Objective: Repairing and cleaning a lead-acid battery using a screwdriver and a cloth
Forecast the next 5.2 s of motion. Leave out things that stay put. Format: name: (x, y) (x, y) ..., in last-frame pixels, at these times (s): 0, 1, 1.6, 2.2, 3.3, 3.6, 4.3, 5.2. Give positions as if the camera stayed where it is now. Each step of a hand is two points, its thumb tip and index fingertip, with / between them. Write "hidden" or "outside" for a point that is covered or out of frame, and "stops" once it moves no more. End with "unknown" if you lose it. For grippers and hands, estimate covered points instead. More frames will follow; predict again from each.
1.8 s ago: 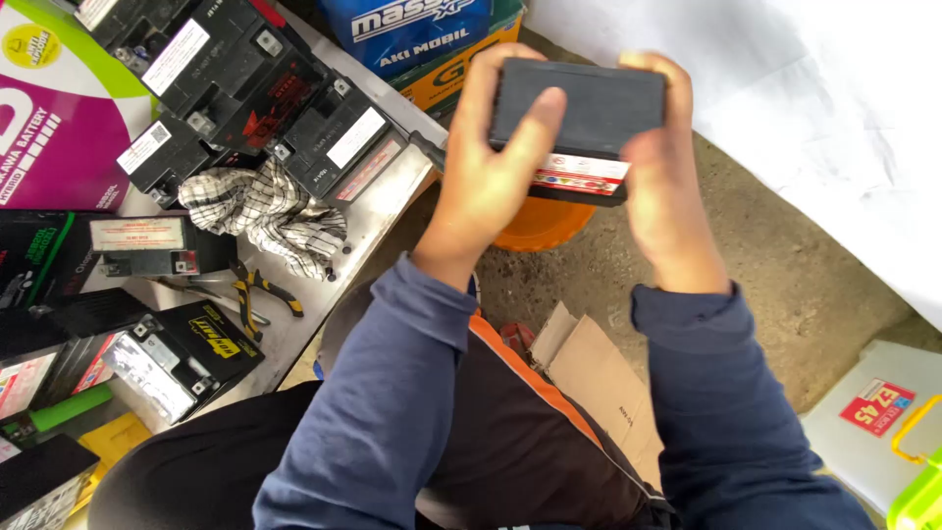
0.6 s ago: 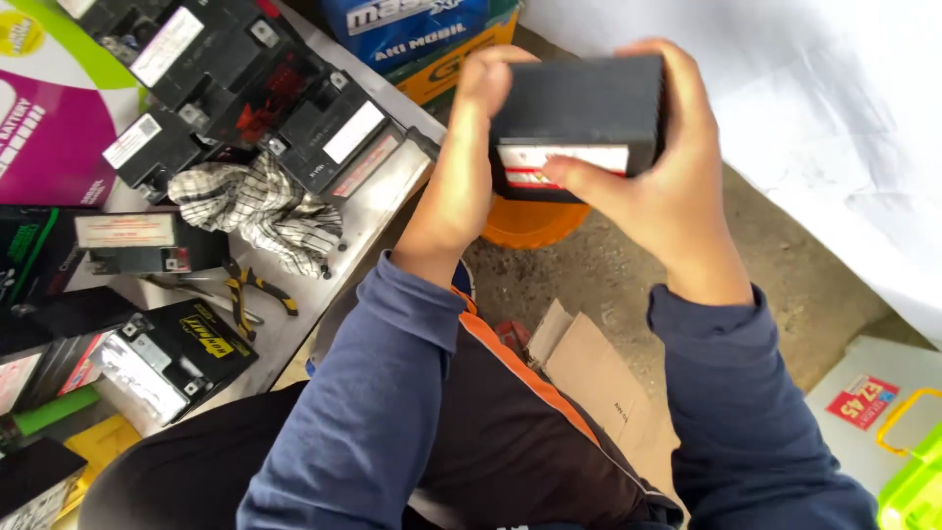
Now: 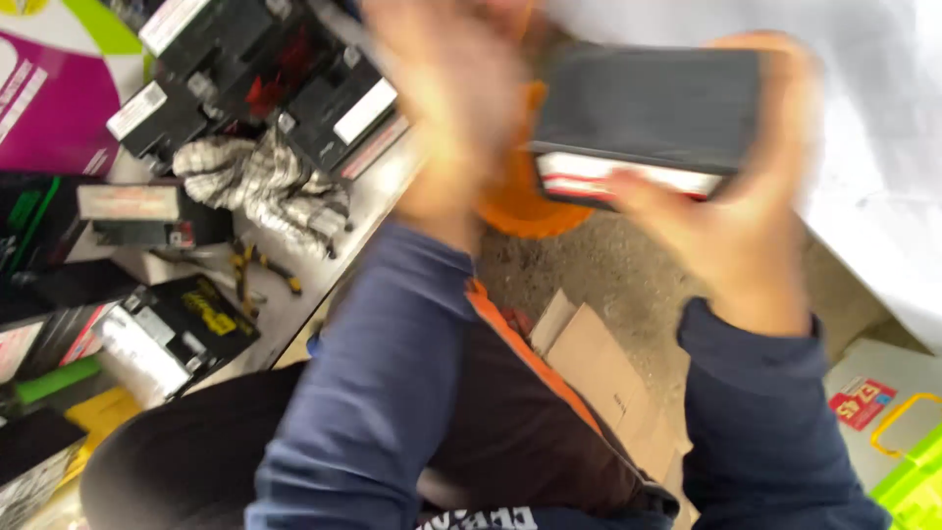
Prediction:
small black battery with red and white label: (648, 124) (347, 232) (111, 438) (208, 376) (291, 338) (331, 296) (296, 315) (314, 309)
screwdriver with black and orange handle: (430, 124) (430, 124) (430, 124) (449, 113) (583, 422) outside outside outside
left hand: (410, 3)/outside (394, 295)/(307, 179) outside/(67, 396) (106, 414)/(170, 342) (190, 334)/(270, 290) (233, 291)/(295, 250) (204, 313)/(248, 312) (228, 310)/(279, 269)
right hand: (604, 172)/(712, 52) (334, 332)/(294, 90) (328, 288)/(325, 264) (467, 140)/(497, 69) (820, 431)/(773, 354) outside/(701, 518) outside outside/(509, 521)

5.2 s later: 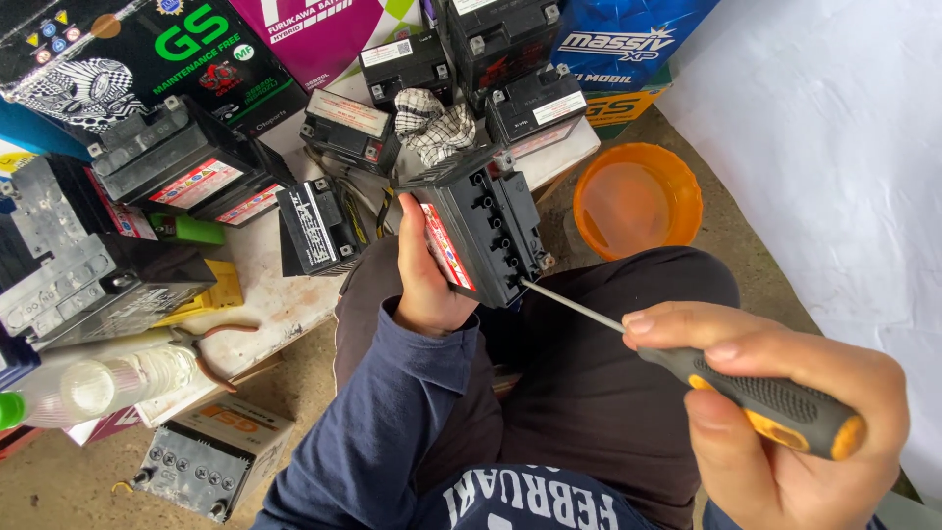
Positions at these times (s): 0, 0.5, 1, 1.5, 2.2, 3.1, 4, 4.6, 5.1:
small black battery with red and white label: (474, 228) (470, 224) (482, 226) (493, 224) (478, 223) (504, 235) (502, 221) (485, 220) (480, 220)
screwdriver with black and orange handle: (648, 342) (662, 318) (670, 313) (689, 291) (660, 295) (658, 295) (653, 276) (664, 279) (647, 292)
left hand: (408, 201)/(468, 184) (398, 195)/(464, 167) (416, 187)/(482, 174) (427, 196)/(494, 192) (412, 200)/(473, 198) (446, 190)/(504, 205) (440, 182)/(508, 189) (421, 197)/(480, 197) (410, 198)/(470, 196)
right hand: (688, 400)/(728, 351) (719, 360)/(769, 314) (739, 344)/(772, 303) (853, 305)/(838, 286) (835, 285)/(784, 319) (845, 306)/(775, 350) (792, 253)/(753, 286) (843, 261)/(777, 291) (824, 300)/(750, 322)

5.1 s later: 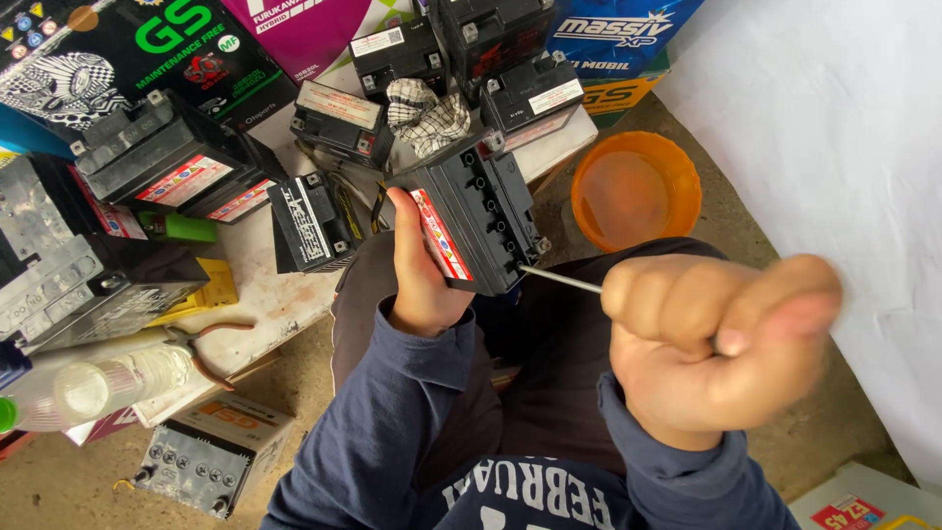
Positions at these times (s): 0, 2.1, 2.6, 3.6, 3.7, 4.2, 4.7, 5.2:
small black battery with red and white label: (469, 216) (440, 256) (448, 269) (447, 264) (444, 262) stops
screwdriver with black and orange handle: (636, 297) (793, 316) (623, 309) (592, 280) (572, 313) (585, 295) (591, 292) (607, 273)
left hand: (397, 195)/(458, 192) (373, 233)/(417, 233) (379, 242)/(432, 234) (383, 243)/(433, 242) (380, 238)/(434, 234) (381, 244)/(432, 246) (380, 248)/(433, 233) (387, 259)/(435, 226)
right hand: (821, 301)/(744, 322) (939, 348)/outside (887, 271)/(791, 306) (764, 185)/(711, 239) (716, 283)/(681, 310) (725, 244)/(703, 276) (743, 237)/(714, 263) (758, 206)/(709, 238)

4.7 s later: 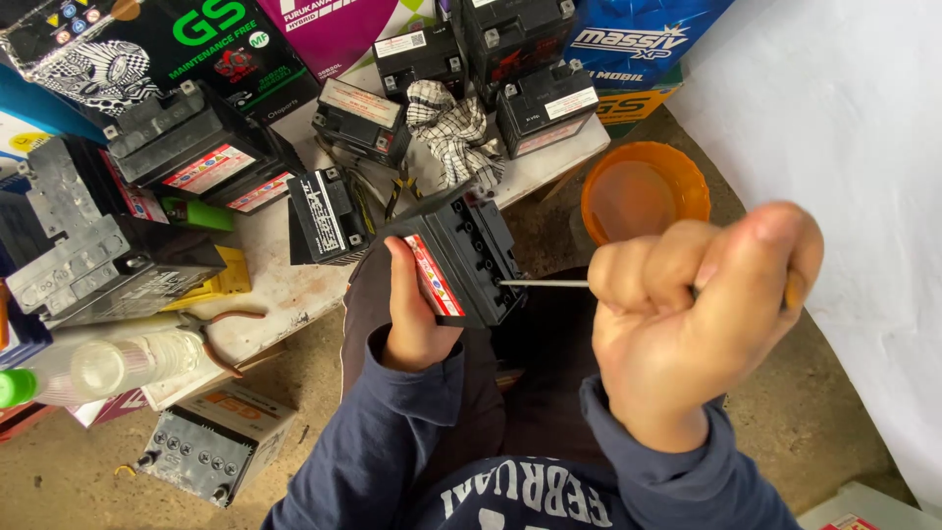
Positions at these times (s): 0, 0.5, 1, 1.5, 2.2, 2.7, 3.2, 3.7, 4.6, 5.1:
small black battery with red and white label: (456, 255) (456, 252) (463, 248) (476, 261) (471, 257) (474, 259) (462, 248) (478, 252) (476, 269) (451, 279)
screwdriver with black and orange handle: (618, 284) (629, 268) (596, 286) (606, 274) (611, 284) (640, 257) (631, 269) (651, 236) (887, 207) (682, 263)
left hand: (395, 243)/(448, 230) (401, 253)/(450, 223) (404, 231)/(456, 243) (415, 239)/(471, 237) (414, 238)/(473, 233) (417, 246)/(474, 231) (400, 236)/(455, 233) (418, 239)/(478, 222) (409, 238)/(470, 241) (386, 251)/(445, 240)
right hand: (774, 230)/(740, 258) (784, 204)/(732, 235) (741, 250)/(703, 275) (736, 181)/(714, 242) (770, 217)/(736, 252) (836, 152)/(758, 213) (831, 226)/(753, 260) (874, 129)/(786, 191) (885, 236)/(896, 218) outside/(859, 237)

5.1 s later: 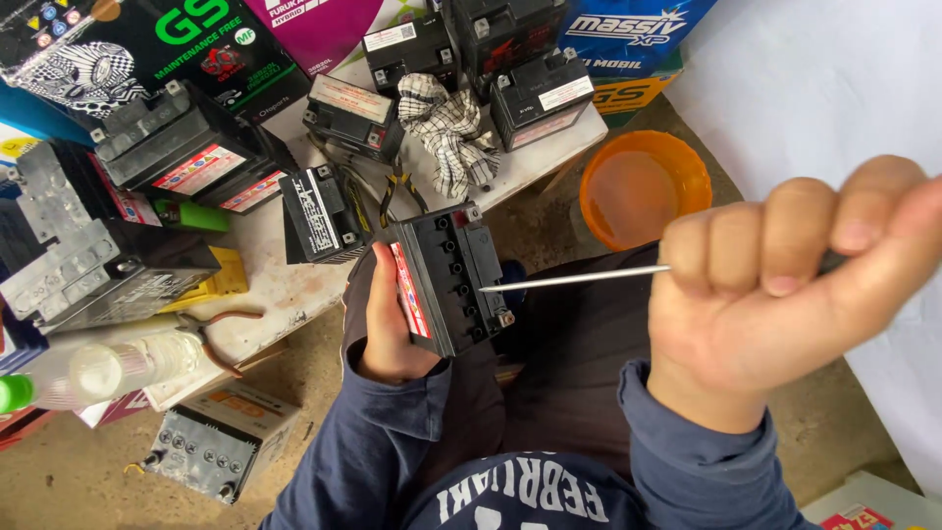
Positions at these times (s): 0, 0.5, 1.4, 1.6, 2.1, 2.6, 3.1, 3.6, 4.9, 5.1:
small black battery with red and white label: (447, 280) (451, 282) (447, 278) (452, 283) (447, 279) (444, 277) (454, 288) (446, 270) (459, 277) (440, 259)
screwdriver with black and orange handle: (674, 268) (622, 269) (611, 265) (584, 274) (544, 331) (544, 311) (506, 311) (554, 291) (528, 272) (540, 253)
left hand: (382, 251)/(441, 240) (388, 253)/(437, 257) (381, 252)/(428, 248) (388, 255)/(436, 254) (385, 253)/(432, 255) (382, 256)/(435, 253) (402, 244)/(439, 257) (387, 248)/(444, 244) (404, 240)/(450, 255) (385, 244)/(446, 229)
right hand: outside/(852, 243) (871, 210)/(770, 241) (831, 197)/(757, 241) (791, 196)/(733, 235) (697, 340)/(666, 349) (690, 272)/(673, 295) (582, 322)/(595, 335) (712, 234)/(676, 267) (608, 201)/(615, 232) (642, 174)/(631, 179)

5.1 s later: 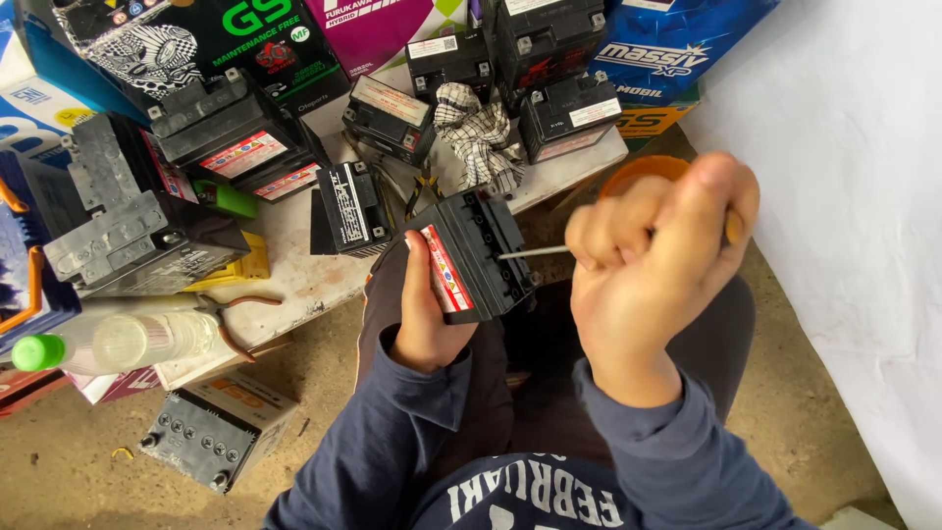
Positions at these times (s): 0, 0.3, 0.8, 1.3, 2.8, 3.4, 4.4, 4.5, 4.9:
small black battery with red and white label: (469, 256) (486, 266) (474, 267) (477, 275) (490, 273) (488, 274) (504, 279) (503, 280) (495, 298)
screwdriver with black and orange handle: (596, 244) (590, 257) (587, 261) (623, 278) (646, 266) (638, 262) (678, 242) (671, 238) (653, 243)
left hand: (418, 237)/(478, 227) (430, 234)/(485, 237) (415, 242)/(472, 239) (418, 250)/(467, 247) (432, 244)/(487, 247) (448, 257)/(492, 250) (475, 279)/(494, 249) (473, 277)/(500, 252) (456, 284)/(498, 276)
right hand: (700, 177)/(690, 180) (673, 188)/(662, 224) (676, 190)/(663, 227) (797, 211)/(734, 258) (857, 219)/(770, 249) (758, 253)/(691, 253) (833, 186)/(774, 214) (830, 179)/(774, 203) (807, 175)/(737, 207)

